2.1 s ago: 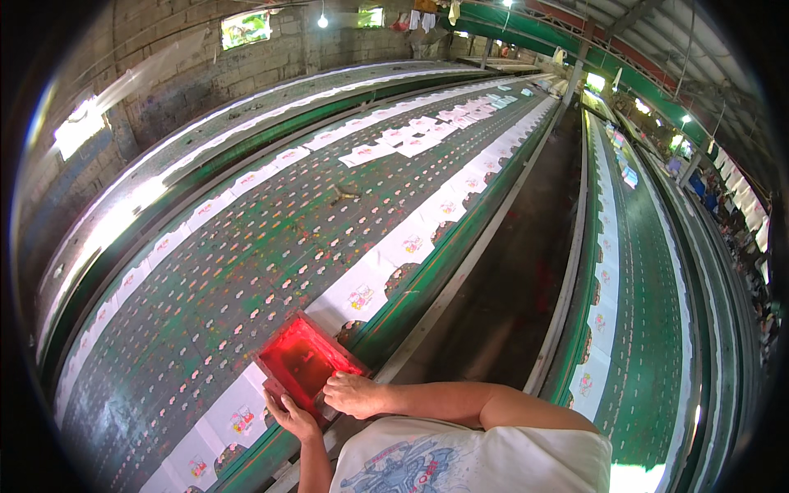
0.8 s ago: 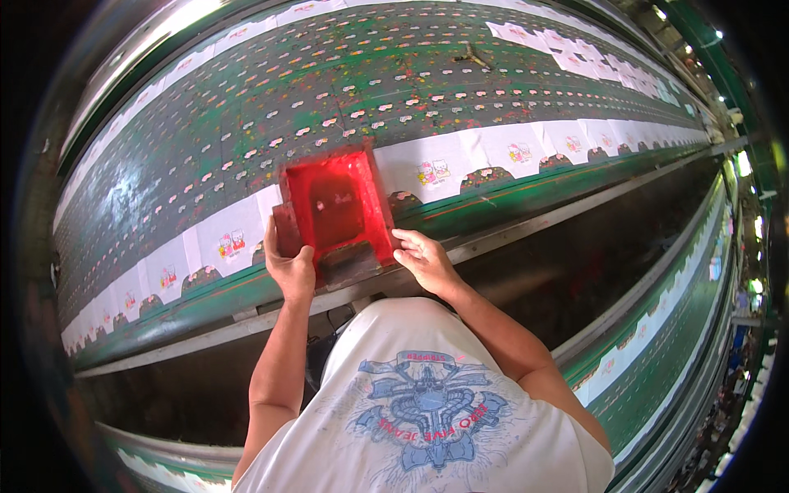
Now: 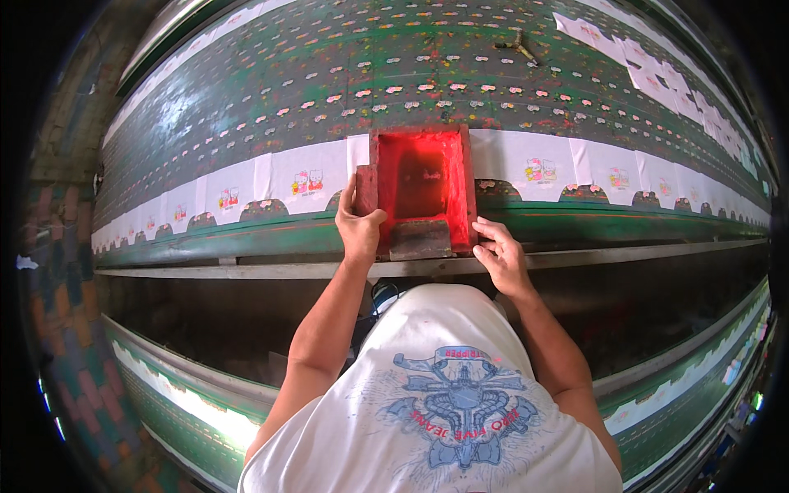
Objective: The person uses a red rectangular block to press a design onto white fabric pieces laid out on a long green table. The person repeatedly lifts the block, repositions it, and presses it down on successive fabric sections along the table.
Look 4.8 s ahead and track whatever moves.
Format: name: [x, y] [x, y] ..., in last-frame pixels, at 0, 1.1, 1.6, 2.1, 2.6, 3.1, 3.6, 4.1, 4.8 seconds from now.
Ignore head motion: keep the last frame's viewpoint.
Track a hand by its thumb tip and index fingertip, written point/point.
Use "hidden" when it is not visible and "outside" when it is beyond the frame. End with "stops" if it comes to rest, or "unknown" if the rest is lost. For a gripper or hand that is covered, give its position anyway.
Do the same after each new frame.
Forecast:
red screen printing frame: [423, 192] [424, 190] [426, 191] [426, 189] [425, 183] [428, 183] [439, 179] [530, 182] [539, 189]
small dark squeegee: [420, 238] [421, 228] [422, 159] [418, 237] [414, 242] [414, 246] [432, 240] [536, 230] [544, 234]
left hand: [383, 214]/[355, 175] [379, 200]/[356, 173] [383, 200]/[364, 174] [386, 204]/[361, 174] [389, 218]/[358, 178] [393, 218]/[360, 178] [399, 205]/[369, 162] [492, 205]/[462, 163] [504, 207]/[474, 167]
right hand: [475, 247]/[474, 225] [437, 227]/[426, 220] [445, 166]/[421, 153] [434, 243]/[415, 228] [421, 243]/[438, 199] [435, 223]/[451, 182] [490, 233]/[493, 206] [575, 228]/[572, 207] [582, 236]/[576, 215]

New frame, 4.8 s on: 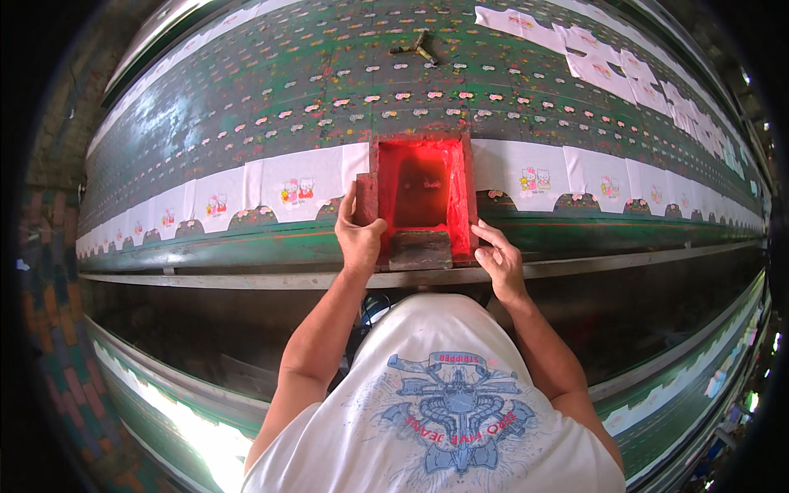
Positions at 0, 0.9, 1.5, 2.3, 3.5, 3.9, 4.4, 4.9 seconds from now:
red screen printing frame: [423, 200] [419, 195] [427, 198] [424, 191] [533, 198] [526, 198] [532, 195] [535, 197]
small dark squeegee: [420, 249] [411, 245] [422, 158] [414, 251] [540, 242] [545, 244] [538, 239] [539, 161]
left hand: [384, 222]/[355, 182] [381, 221]/[353, 180] [381, 206]/[362, 176] [386, 213]/[355, 177] [492, 221]/[466, 178] [497, 220]/[468, 177] [503, 215]/[475, 177] [501, 206]/[479, 175]
right hand: [475, 250]/[474, 227] [426, 258]/[413, 239] [442, 165]/[425, 153] [425, 267]/[419, 245] [573, 261]/[571, 238] [559, 261]/[562, 244] [547, 244]/[537, 231] [553, 168]/[536, 156]

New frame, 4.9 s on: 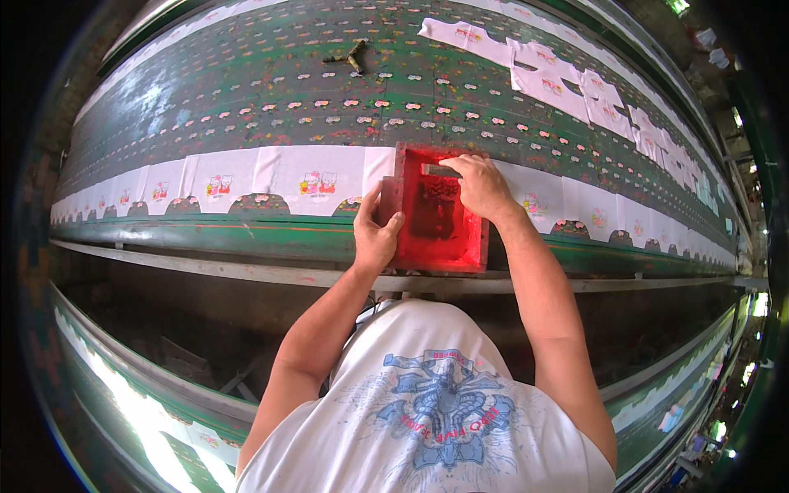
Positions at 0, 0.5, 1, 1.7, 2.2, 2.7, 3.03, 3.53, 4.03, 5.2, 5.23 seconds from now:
red screen printing frame: [440, 208] [438, 209] [439, 210] [526, 216] [533, 220] [521, 218] [525, 219] [530, 217] [529, 221] [551, 217] [555, 218]
small dark squeegee: [445, 171] [433, 244] [433, 257] [525, 260] [536, 260] [542, 262] [537, 261] [541, 220] [537, 215] [549, 263] [553, 265]
left hand: [401, 215]/[383, 183] [400, 216]/[381, 183] [402, 225]/[377, 184] [490, 231]/[473, 187] [493, 235]/[473, 193] [493, 235]/[471, 194] [497, 234]/[477, 192] [499, 221]/[482, 192] [497, 223]/[481, 194] [526, 237]/[510, 194] [530, 237]/[515, 196]
right hand: [463, 180]/[444, 166] [450, 250]/[430, 233] [448, 270]/[450, 249] [548, 273]/[551, 256] [564, 278]/[564, 262] [575, 276]/[576, 264] [540, 272]/[536, 256] [551, 223]/[542, 211] [547, 222]/[535, 208] [571, 266]/[572, 251] [574, 268]/[575, 253]

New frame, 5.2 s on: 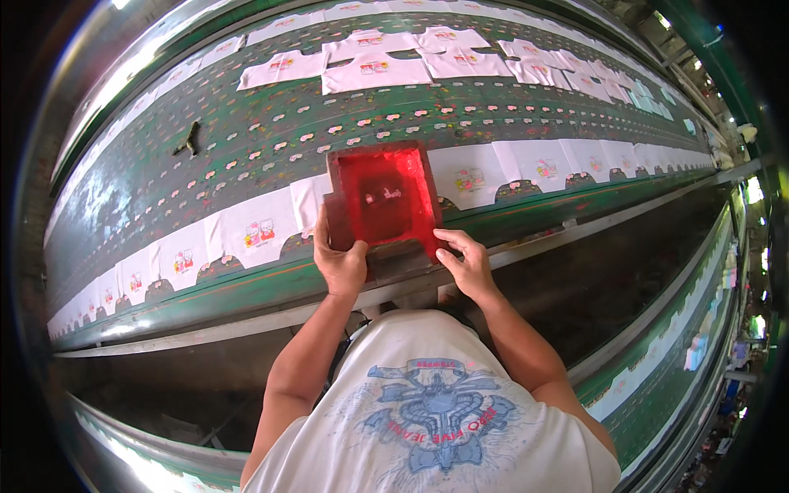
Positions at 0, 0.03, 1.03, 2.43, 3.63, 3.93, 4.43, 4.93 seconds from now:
red screen printing frame: [385, 206] [392, 205] [472, 194] [465, 196] [454, 190] [455, 192] [459, 193] [496, 181]
small dark squeegee: [396, 259] [403, 259] [482, 234] [480, 212] [467, 230] [468, 230] [474, 233] [509, 225]
left hand: [360, 240]/[324, 204] [366, 238]/[331, 203] [437, 224]/[402, 190] [430, 212]/[405, 188] [416, 201]/[398, 176] [417, 202]/[399, 177] [423, 206]/[400, 184] [470, 209]/[444, 174]
right hand: [437, 250]/[436, 232] [444, 250]/[442, 231] [528, 230]/[523, 218] [489, 217]/[471, 208] [473, 251]/[472, 237] [473, 250]/[473, 237] [478, 258]/[473, 236] [537, 224]/[532, 207]

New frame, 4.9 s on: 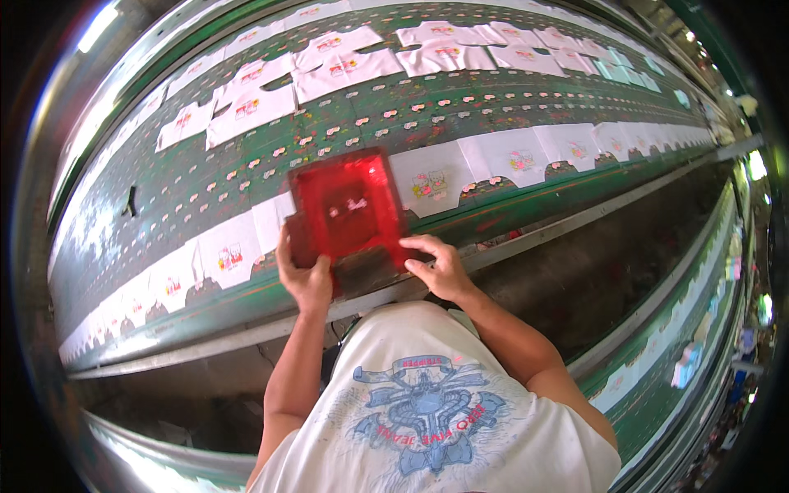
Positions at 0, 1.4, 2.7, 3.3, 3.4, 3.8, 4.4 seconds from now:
red screen printing frame: [350, 218] [433, 202] [436, 202] [439, 200] [437, 200] [435, 200] [431, 202]
small dark squeegee: [364, 270] [442, 242] [470, 201] [448, 212] [442, 213] [431, 211] [418, 162]
left hand: [324, 254]/[287, 223] [407, 228]/[370, 200] [408, 216]/[389, 188] [405, 212]/[381, 183] [401, 213]/[375, 185] [392, 214]/[363, 196] [391, 216]/[369, 197]
right hand: [410, 261]/[406, 240] [464, 241]/[444, 230] [478, 215]/[477, 191] [461, 215]/[443, 211] [455, 216]/[437, 214] [448, 215]/[427, 215] [440, 161]/[416, 155]

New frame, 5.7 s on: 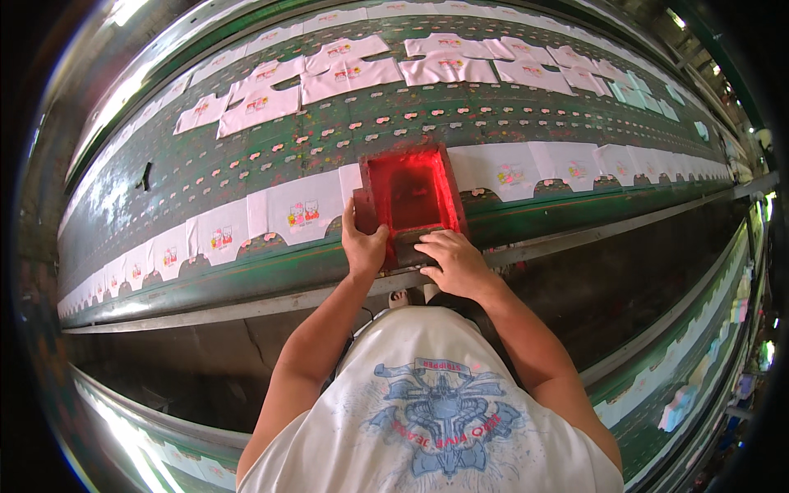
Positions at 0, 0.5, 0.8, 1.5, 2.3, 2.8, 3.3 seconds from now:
red screen printing frame: [413, 205] [432, 194] [491, 190] [502, 192] [504, 192] [512, 192] [511, 193]
small dark squeegee: [415, 249] [436, 242] [494, 232] [506, 231] [508, 225] [501, 159] [513, 214]
left hand: [381, 225]/[351, 199] [402, 222]/[373, 183] [464, 211]/[436, 177] [480, 214]/[448, 182] [480, 214]/[451, 183] [479, 202]/[457, 183] [480, 203]/[458, 184]
right hand: [428, 268]/[420, 245] [476, 240]/[477, 217] [529, 230]/[528, 211] [569, 222]/[565, 207] [534, 220]/[520, 213] [522, 160]/[505, 153] [535, 211]/[518, 203]

